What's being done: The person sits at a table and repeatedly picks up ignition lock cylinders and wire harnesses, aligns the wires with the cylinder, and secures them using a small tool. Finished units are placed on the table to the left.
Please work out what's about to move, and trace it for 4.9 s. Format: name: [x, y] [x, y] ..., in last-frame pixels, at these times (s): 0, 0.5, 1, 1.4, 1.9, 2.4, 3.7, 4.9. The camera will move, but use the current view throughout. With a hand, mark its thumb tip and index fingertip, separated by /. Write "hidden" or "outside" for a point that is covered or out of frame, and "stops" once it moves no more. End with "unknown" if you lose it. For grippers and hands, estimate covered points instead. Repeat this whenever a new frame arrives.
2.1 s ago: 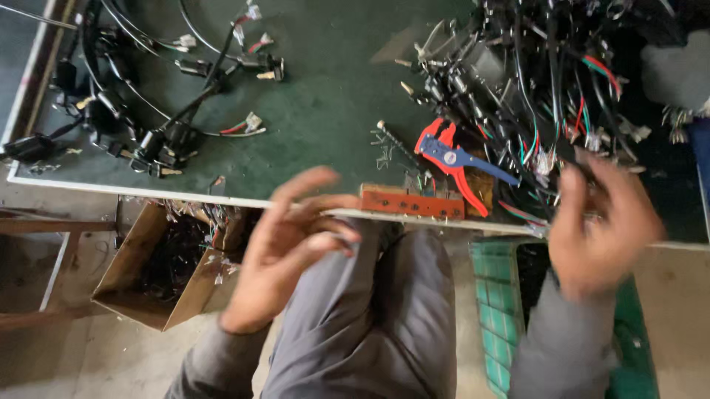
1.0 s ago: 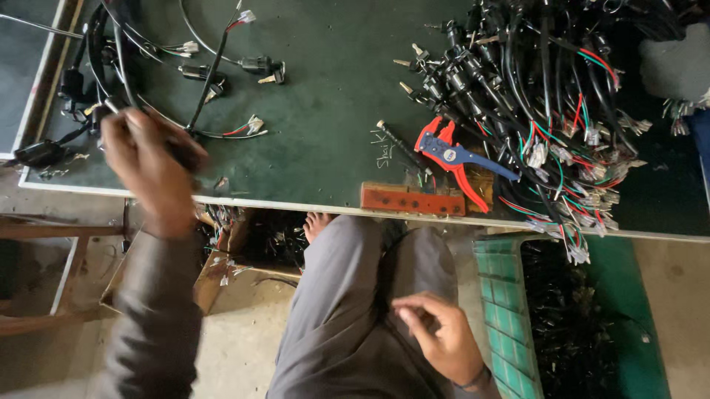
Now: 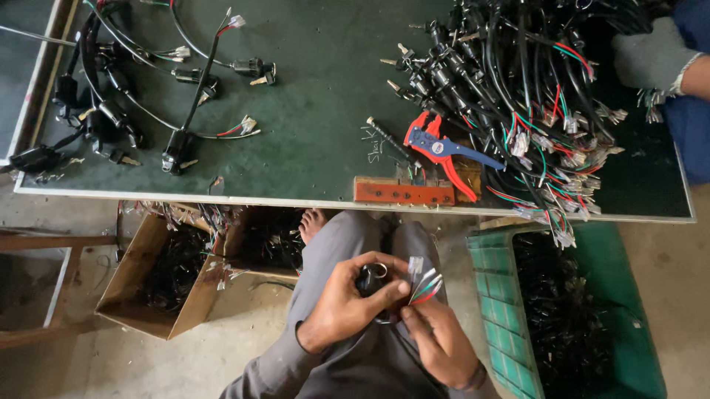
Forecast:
black ignition lock with keys and wire harness: [372, 284] [371, 292] [387, 277] [394, 270] [388, 260] [378, 220] [384, 220] [383, 217]
left hand: [406, 286]/[405, 273] [402, 289]/[399, 278] [407, 274]/[413, 270] [419, 272]/[420, 259] [412, 253]/[413, 254] [398, 217]/[398, 216] [403, 214]/[404, 220] [405, 210]/[405, 216]
right hand: [405, 311]/[396, 319] [424, 297]/[419, 289] [430, 288]/[431, 274] [436, 303]/[435, 278] [414, 262]/[410, 264] [413, 215]/[419, 219] [425, 212]/[430, 216] [436, 213]/[438, 213]

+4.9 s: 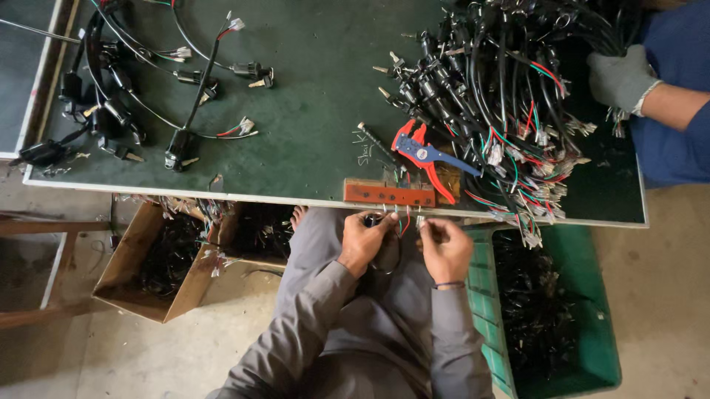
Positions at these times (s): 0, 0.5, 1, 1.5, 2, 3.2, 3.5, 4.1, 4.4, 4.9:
black ignition lock with keys and wire harness: [373, 223] [372, 223] [376, 221] [376, 220] [404, 292] [397, 282] stops
left hand: [394, 216]/[394, 221] [394, 215]/[395, 224] [396, 214]/[394, 217] [397, 212]/[391, 213] [417, 326]/[433, 295] [410, 310]/[414, 287] [404, 301]/[415, 279] [401, 294]/[420, 267] [406, 297]/[422, 272] [408, 298]/[425, 273]
right hand: [423, 219]/[425, 218] [424, 214]/[425, 212] [405, 225]/[403, 224] [399, 226]/[394, 227] [404, 223]/[399, 225] [426, 293]/[431, 284] [503, 284]/[492, 281] [439, 292]/[445, 291] stops

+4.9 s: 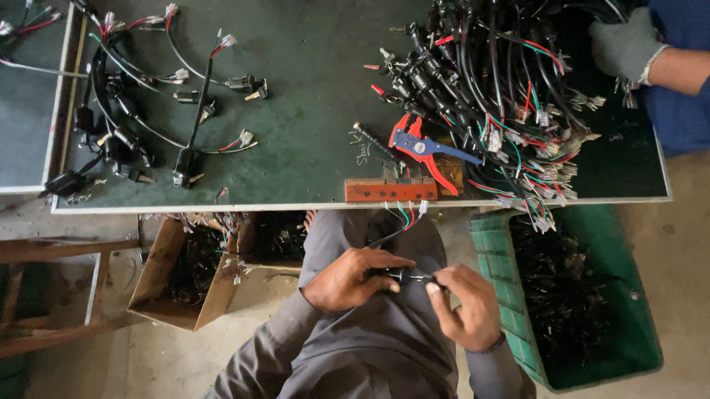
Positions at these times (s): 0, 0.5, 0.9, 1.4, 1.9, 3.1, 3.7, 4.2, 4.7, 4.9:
black ignition lock with keys and wire harness: [386, 274] [410, 283] [351, 268] hidden hidden hidden hidden hidden hidden hidden
black ignition lock with keys and straight black cable: [186, 158] [186, 158] [186, 158] [186, 158] [193, 166] [319, 161] [319, 158] [315, 159] [318, 160] [319, 164]
left hand: [397, 290]/[414, 264] [411, 297]/[418, 270] [376, 280]/[372, 258] [334, 265]/[352, 261] [203, 174]/[183, 154] [312, 168]/[305, 149] stops
right hand: [431, 284]/[435, 280] [433, 268]/[427, 285] [426, 310]/[422, 299] [482, 139]/[495, 108] [389, 298]/[384, 295] [434, 155]/[437, 155] stops

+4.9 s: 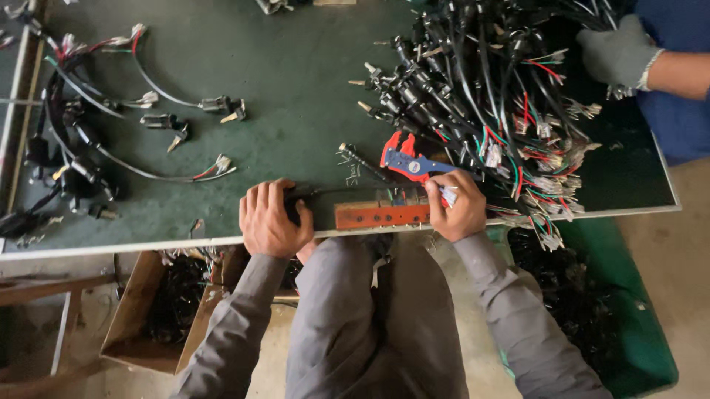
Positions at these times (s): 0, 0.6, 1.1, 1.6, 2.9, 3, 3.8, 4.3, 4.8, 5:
black ignition lock with keys and straight black cable: [305, 196] [301, 200] [302, 198] [300, 199] [345, 321] [343, 328] [339, 305] [355, 303] [362, 304] [354, 285]
left hand: [300, 203]/[289, 183] [300, 204]/[290, 185] [300, 204]/[290, 185] [298, 206]/[288, 185] [348, 338]/[341, 314] [339, 339]/[336, 314] [372, 304]/[370, 294] [384, 299]/[383, 297] [390, 304]/[388, 297] [384, 278]/[384, 279]
right hand: [431, 182]/[432, 182] [430, 182]/[431, 183] [431, 183]/[432, 183] [429, 184]/[430, 184] [505, 280]/[491, 276] [492, 285]/[476, 283] [406, 304]/[397, 306] [420, 305]/[413, 300] [410, 315]/[406, 307] [408, 277]/[412, 281]

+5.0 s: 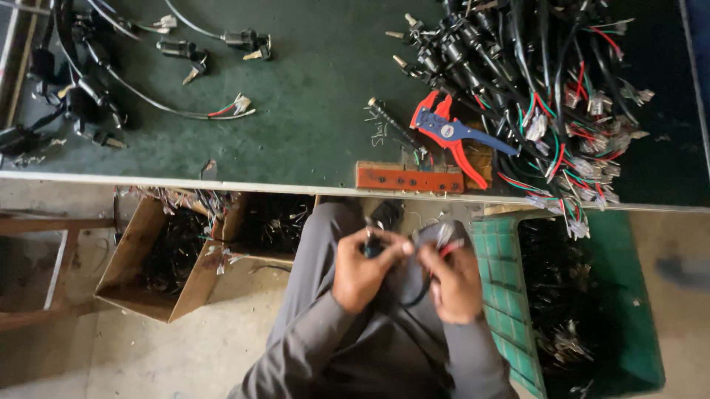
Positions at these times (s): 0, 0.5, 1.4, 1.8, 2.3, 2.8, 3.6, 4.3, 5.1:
black ignition lock with keys and straight black cable: [374, 248] [377, 219] [390, 221] [390, 219] [392, 218] [388, 214] [392, 216] [416, 325] [395, 302]
left hand: [406, 244]/[405, 245] [403, 213]/[407, 210] [416, 210]/[419, 220] [417, 209]/[419, 218] [418, 209]/[419, 217] [415, 205]/[418, 215] [417, 207]/[419, 215] [434, 367]/[469, 352] [397, 317]/[407, 303]
right hand: [427, 248]/[430, 253] [425, 214]/[430, 216] [436, 209]/[438, 212] [441, 197]/[444, 199] [432, 206]/[438, 209] [430, 187]/[440, 183] [454, 206]/[447, 209] [439, 213]/[422, 217] [438, 335]/[441, 318]

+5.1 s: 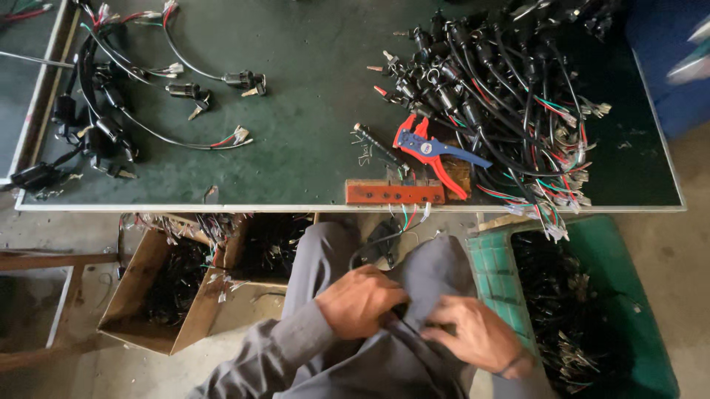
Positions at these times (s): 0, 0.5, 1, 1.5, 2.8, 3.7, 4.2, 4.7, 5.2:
black ignition lock with keys and straight black cable: [386, 301] [383, 281] [384, 291] [411, 306] hidden hidden hidden hidden hidden
black ignition lock with keys and curved cable: [183, 90] [183, 90] [183, 90] [183, 90] [183, 90] [367, 281] [346, 291] [354, 292] [360, 289]
left hand: [388, 315]/[397, 302] [382, 298]/[398, 268] [385, 306]/[409, 277] [407, 322]/[419, 292] [266, 253]/[275, 252] [354, 302]/[369, 288] [366, 295]/[361, 259] [389, 292]/[389, 283] [397, 291]/[395, 286]
right hand: [429, 335]/[431, 320] [446, 306]/[454, 299] [427, 306]/[424, 297] [424, 296]/[437, 288] [496, 206]/[492, 199] [453, 277]/[448, 250] [414, 298]/[398, 297] [420, 302]/[416, 296] [407, 300]/[406, 298]

